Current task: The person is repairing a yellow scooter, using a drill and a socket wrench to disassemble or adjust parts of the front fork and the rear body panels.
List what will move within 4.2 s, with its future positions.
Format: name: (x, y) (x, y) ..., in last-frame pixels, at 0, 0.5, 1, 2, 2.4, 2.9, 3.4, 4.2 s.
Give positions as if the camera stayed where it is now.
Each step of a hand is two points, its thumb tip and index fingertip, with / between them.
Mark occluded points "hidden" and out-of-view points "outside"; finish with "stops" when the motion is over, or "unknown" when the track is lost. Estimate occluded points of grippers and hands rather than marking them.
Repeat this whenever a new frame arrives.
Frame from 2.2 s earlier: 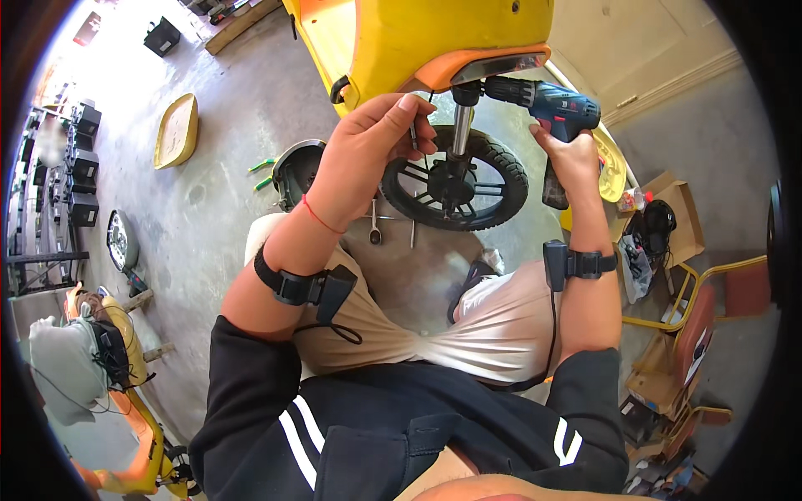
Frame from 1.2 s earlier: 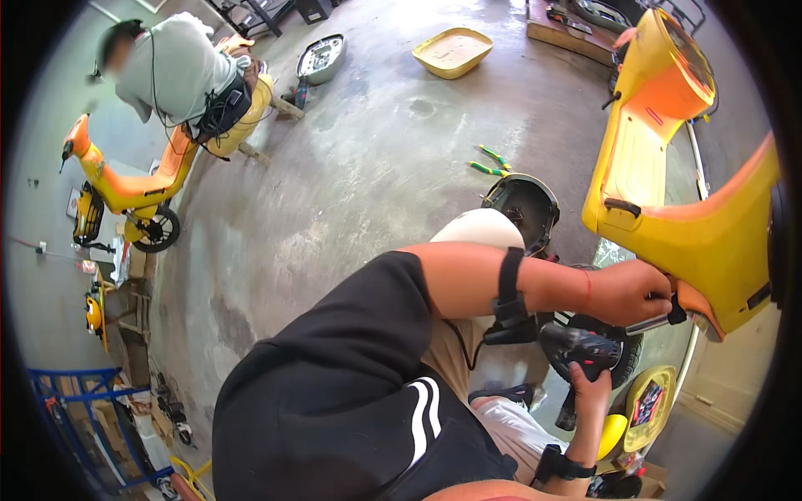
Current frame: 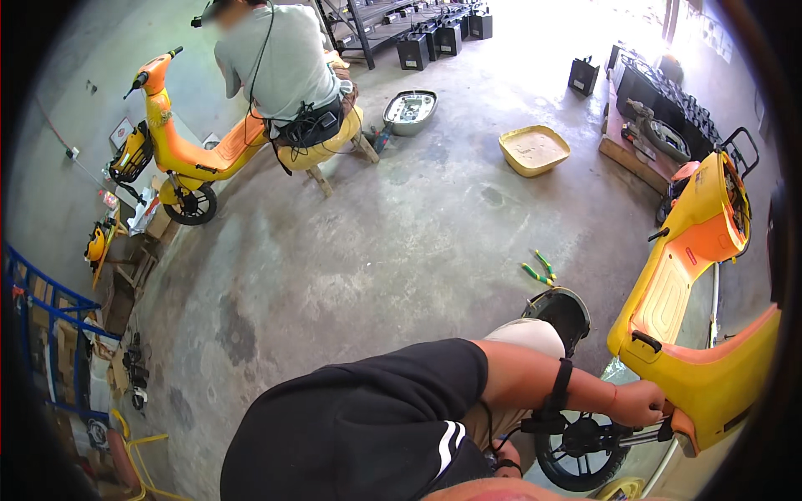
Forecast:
ratchet socket wrench with red and black handle: (536, 384) (536, 384) (536, 384) (536, 384) (553, 395) (582, 413) (623, 438) (630, 465)
left hand: (655, 416)/(646, 416) (651, 423)/(643, 422) (661, 421)/(652, 420) (689, 341)/(686, 347) (684, 356)/(673, 363) (676, 351)/(670, 359) (645, 421)/(633, 430) (617, 474)/(620, 466)
right hand: (489, 441)/(489, 445) (477, 441)/(486, 438) (486, 425)/(483, 426) (501, 402)/(507, 403) (513, 400)/(515, 408) (575, 400)/(565, 409) (657, 458)/(634, 463) (650, 478)/(640, 476)

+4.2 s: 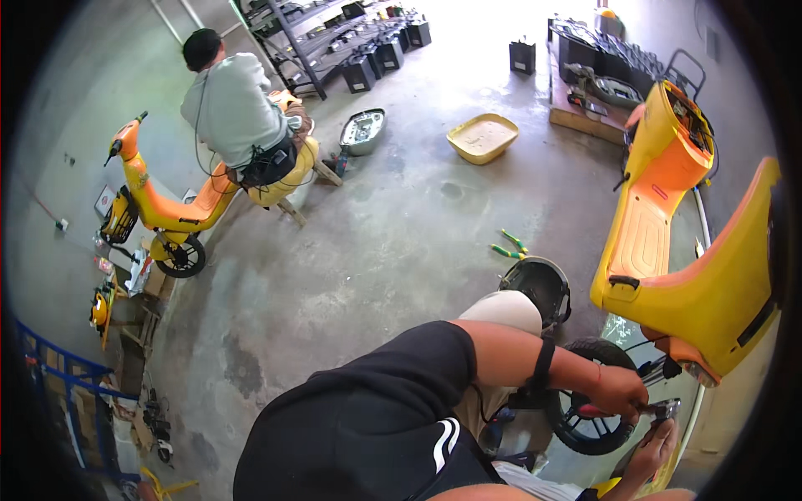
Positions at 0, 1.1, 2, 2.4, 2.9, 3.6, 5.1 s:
ratchet socket wrench with red and black handle: (637, 410) (630, 389) (647, 427) (653, 421) (608, 408) (528, 380) (532, 393)
small metal driver bit: hidden hidden (671, 363) (667, 360) hidden hidden (633, 262)
left hand: (628, 423)/(630, 415) (626, 377)/(625, 384) (670, 348)/(686, 350) (667, 358)/(680, 358) (661, 256)/(669, 253) (619, 203)/(625, 204) (643, 270)/(644, 269)
right hand: (672, 420)/(660, 421) (619, 395)/(608, 385) (597, 438)/(591, 437) (594, 436)/(590, 435) (573, 440)/(577, 432) (514, 403)/(519, 398) (478, 439)/(495, 435)

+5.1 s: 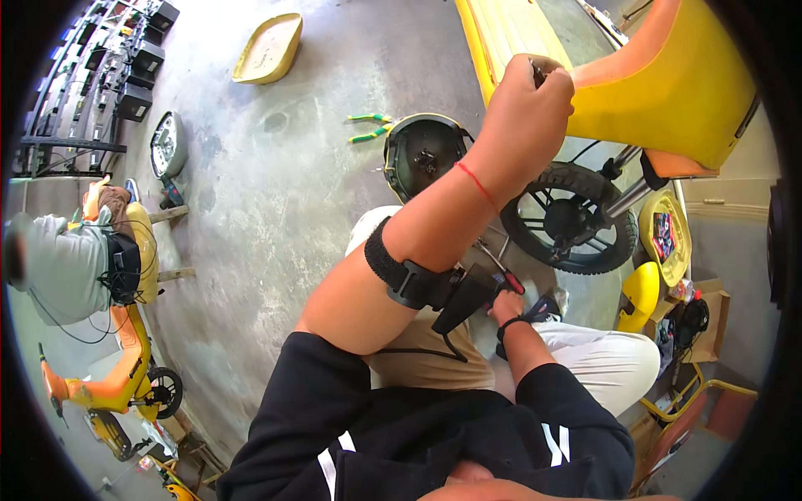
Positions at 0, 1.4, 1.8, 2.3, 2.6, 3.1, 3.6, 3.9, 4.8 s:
blue cordless drill: hidden (529, 215) (604, 245) (590, 269) (581, 263) (577, 263) (577, 261) (574, 269) (584, 258)
small metal driver bit: (538, 73) (580, 121) (626, 144) (644, 195) (639, 190) (639, 186) (643, 195) (646, 202) (627, 181)
left hand: (562, 79)/(558, 73) (587, 117)/(584, 110) (629, 129)/(641, 149) (654, 196)/(652, 209) (647, 195)/(646, 209) (645, 192)/(641, 208) (649, 196)/(642, 216) (652, 209)/(644, 227) (623, 161)/(635, 188)
right hand: (490, 313)/(502, 297) (520, 236)/(513, 215) (591, 249)/(569, 247) (572, 267)/(557, 268) (562, 264)/(550, 264) (558, 264)/(547, 267) (556, 266)/(545, 265) (554, 264)/(545, 270) (600, 245)/(556, 253)

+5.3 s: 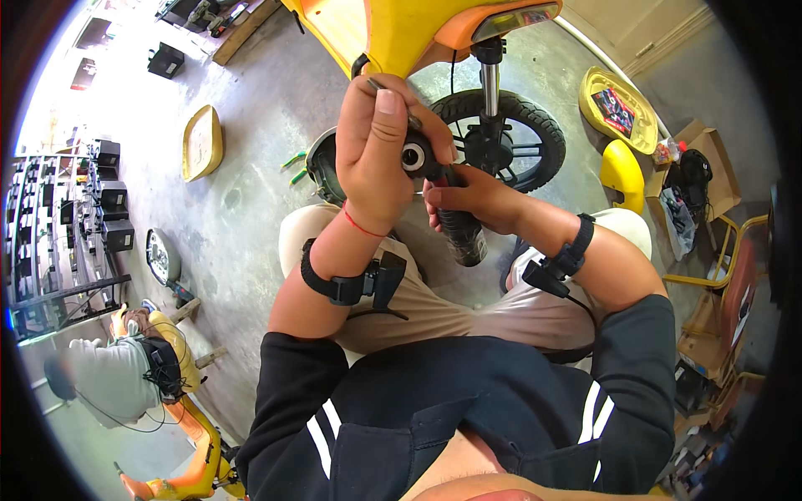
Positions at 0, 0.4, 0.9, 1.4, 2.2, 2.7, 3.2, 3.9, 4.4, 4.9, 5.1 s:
blue cordless drill: (441, 185) (432, 201) (451, 184) (480, 154) (487, 119) (481, 135) (428, 99) (495, 167) (500, 201) (504, 151) (507, 162)
small metal driver bit: (388, 96) (369, 90) (361, 75) (387, 90) (416, 110) hidden hidden hidden hidden hidden hidden
left hand: (375, 90)/(407, 99) (397, 92)/(423, 104) (339, 62)/(372, 64) (394, 89)/(404, 78) (415, 104)/(431, 98) (490, 139)/(483, 146) (470, 125)/(466, 122) (496, 180)/(504, 157) (502, 219)/(515, 216) (528, 180)/(512, 189) (528, 187)/(512, 199)
right hand: (427, 191)/(426, 195) (430, 217)/(431, 203) (443, 200)/(431, 198) (470, 169)/(450, 158) (508, 112)/(463, 136) (508, 106)/(452, 136) (473, 107)/(492, 100) (474, 137)/(489, 125) (502, 205)/(504, 191) (507, 139)/(518, 111) (506, 143)/(512, 133)

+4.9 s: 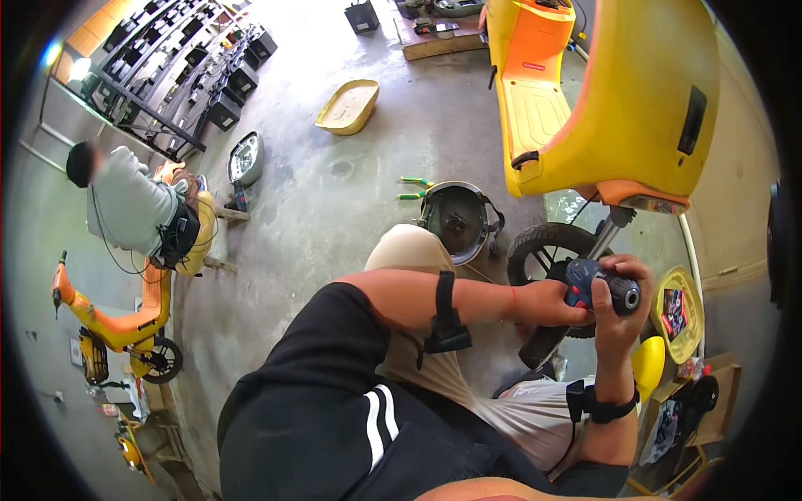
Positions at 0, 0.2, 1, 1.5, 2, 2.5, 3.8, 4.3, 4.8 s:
blue cordless drill: (586, 291) (582, 300) (563, 328) (556, 327) (558, 331) (588, 324) (562, 324) (562, 321) (568, 315)
left hand: (586, 322)/(569, 322) (582, 327)/(563, 330) (558, 348)/(568, 340) (553, 348)/(561, 340) (551, 349)/(557, 343) (570, 306)/(568, 338) (557, 337)/(557, 331) (558, 339)/(556, 336) (564, 328)/(562, 326)
right hand: (598, 284)/(617, 269) (594, 285)/(603, 282) (564, 313)/(570, 309) (559, 312)/(564, 304) (564, 317)/(570, 312) (602, 324)/(614, 316) (571, 315)/(579, 308) (569, 309)/(578, 301) (573, 304)/(583, 285)

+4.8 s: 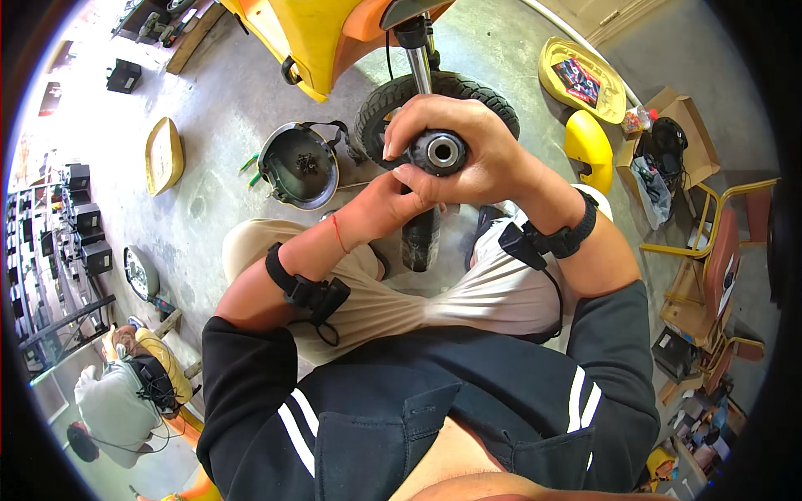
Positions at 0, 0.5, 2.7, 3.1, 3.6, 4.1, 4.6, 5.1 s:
blue cordless drill: (429, 182) (447, 146) (451, 123) (437, 145) (412, 213) (416, 220) (421, 211) (380, 201)
small metal driver bit: hidden hidden (324, 82) (347, 106) (405, 179) (412, 193) (438, 166) (440, 154)
left hand: (443, 192)/(447, 187) (454, 177)/(448, 178) (333, 77)/(362, 53) (397, 124)/(374, 56) (443, 175)/(425, 175) (448, 184)/(429, 181) (460, 167)/(439, 165) (448, 162)/(437, 153)
right hand: (409, 177)/(400, 150) (423, 186)/(414, 81) (429, 170)/(429, 155) (441, 164)/(421, 182) (394, 214)/(390, 220) (389, 213)/(385, 213) (401, 215)/(394, 217) (474, 153)/(468, 97)

